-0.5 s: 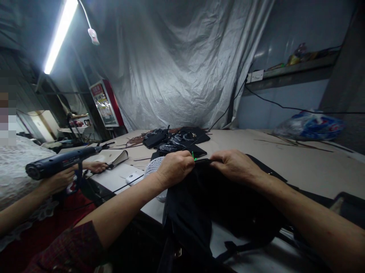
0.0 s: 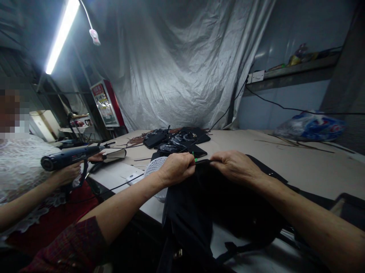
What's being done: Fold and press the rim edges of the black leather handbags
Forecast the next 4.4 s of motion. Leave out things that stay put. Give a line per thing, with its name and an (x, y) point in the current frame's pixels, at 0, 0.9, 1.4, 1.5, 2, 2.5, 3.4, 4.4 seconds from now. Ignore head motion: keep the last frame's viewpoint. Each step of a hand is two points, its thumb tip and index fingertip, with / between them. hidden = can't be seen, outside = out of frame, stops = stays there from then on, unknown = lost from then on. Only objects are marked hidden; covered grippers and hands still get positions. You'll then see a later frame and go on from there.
right hand: (212, 162)/(209, 165) (208, 164)/(205, 165) (207, 162)/(203, 163) (204, 163)/(201, 163) (204, 161)/(202, 163) (203, 164)/(200, 164) (211, 161)/(213, 164) (230, 166)/(232, 168)

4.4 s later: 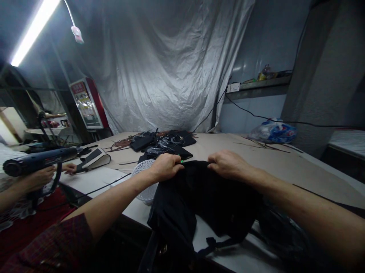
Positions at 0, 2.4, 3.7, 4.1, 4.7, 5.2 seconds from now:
black leather handbag: (200, 205) (206, 197) (219, 212) (221, 216) (219, 216) (218, 214)
left hand: (183, 167)/(178, 169) (178, 194)/(170, 201) (190, 191)/(200, 182) (195, 196)/(203, 185) (195, 189)/(198, 170) (200, 181)/(198, 176)
right hand: (209, 167)/(211, 168) (249, 193)/(235, 187) (226, 210)/(210, 200) (225, 187)/(222, 189) (217, 202)/(219, 207) (219, 191)/(213, 192)

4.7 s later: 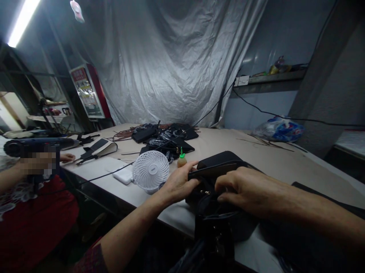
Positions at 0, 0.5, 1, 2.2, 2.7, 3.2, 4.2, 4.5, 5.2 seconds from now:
black leather handbag: (221, 206) (220, 205) (219, 205) (216, 203) (218, 200) (222, 199) (222, 199) (222, 200) (215, 198)
left hand: (198, 180)/(201, 162) (203, 173)/(201, 168) (203, 174)/(200, 172) (198, 173)/(197, 173) (198, 169)/(198, 168) (200, 169)/(202, 169) (212, 166)/(210, 167) (212, 166)/(210, 168) (220, 158)/(216, 160)
right hand: (220, 194)/(222, 198) (223, 183)/(216, 184) (211, 178)/(217, 181) (216, 166)/(219, 170) (228, 165)/(228, 168) (229, 163)/(228, 164) (240, 161)/(237, 162) (239, 160)/(237, 162) (257, 158)/(255, 157)

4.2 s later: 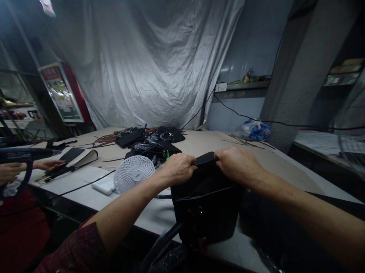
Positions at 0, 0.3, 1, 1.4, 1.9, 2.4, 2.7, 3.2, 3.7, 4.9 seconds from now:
black leather handbag: (205, 200) (206, 201) (199, 200) (199, 204) (199, 205) (216, 214) (218, 209) (206, 194) (206, 193) (201, 193)
left hand: (195, 168)/(194, 169) (195, 168)/(194, 170) (203, 160)/(199, 162) (202, 159)/(198, 161) (182, 162)/(182, 164) (217, 183)/(221, 181) (209, 175)/(211, 176) (196, 164)/(195, 164) (196, 161)/(195, 161) (192, 157)/(191, 157)
right hand: (220, 161)/(219, 162) (220, 161)/(218, 162) (234, 158)/(232, 157) (197, 188)/(195, 189) (225, 201)/(216, 186) (252, 225)/(238, 178) (254, 208)/(235, 178) (235, 177)/(230, 173) (237, 172)/(233, 173) (207, 160)/(204, 161)

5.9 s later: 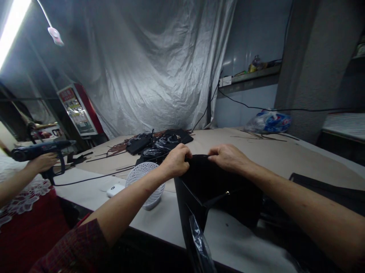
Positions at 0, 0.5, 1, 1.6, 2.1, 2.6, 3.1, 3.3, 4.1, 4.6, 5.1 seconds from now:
black leather handbag: (216, 197) (215, 197) (215, 198) (214, 198) (210, 196) (210, 196) (212, 196) (211, 196) (209, 198) (208, 198) (212, 200)
left hand: (185, 163)/(192, 159) (190, 160)/(190, 161) (190, 158)/(189, 160) (187, 166)/(185, 156) (180, 164)/(181, 161) (180, 162)/(180, 161) (179, 160)/(179, 161) (180, 160)/(179, 161) (178, 162)/(177, 159) (179, 164)/(177, 164) (178, 161)/(184, 158)
right hand: (211, 158)/(208, 160) (211, 158)/(209, 160) (203, 157)/(200, 158) (196, 158)/(194, 159) (196, 158)/(194, 159) (195, 158)/(193, 159) (195, 157)/(194, 159) (192, 158)/(190, 158) (185, 161)/(184, 160) (185, 161)/(184, 161) (196, 161)/(190, 160)

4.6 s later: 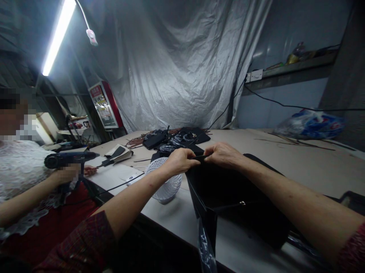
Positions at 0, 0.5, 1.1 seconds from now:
left hand: (199, 163)/(196, 162) (199, 159)/(204, 157) (207, 157)/(206, 158)
right hand: (206, 160)/(205, 160) (218, 162)/(211, 160) (219, 160)/(219, 162)

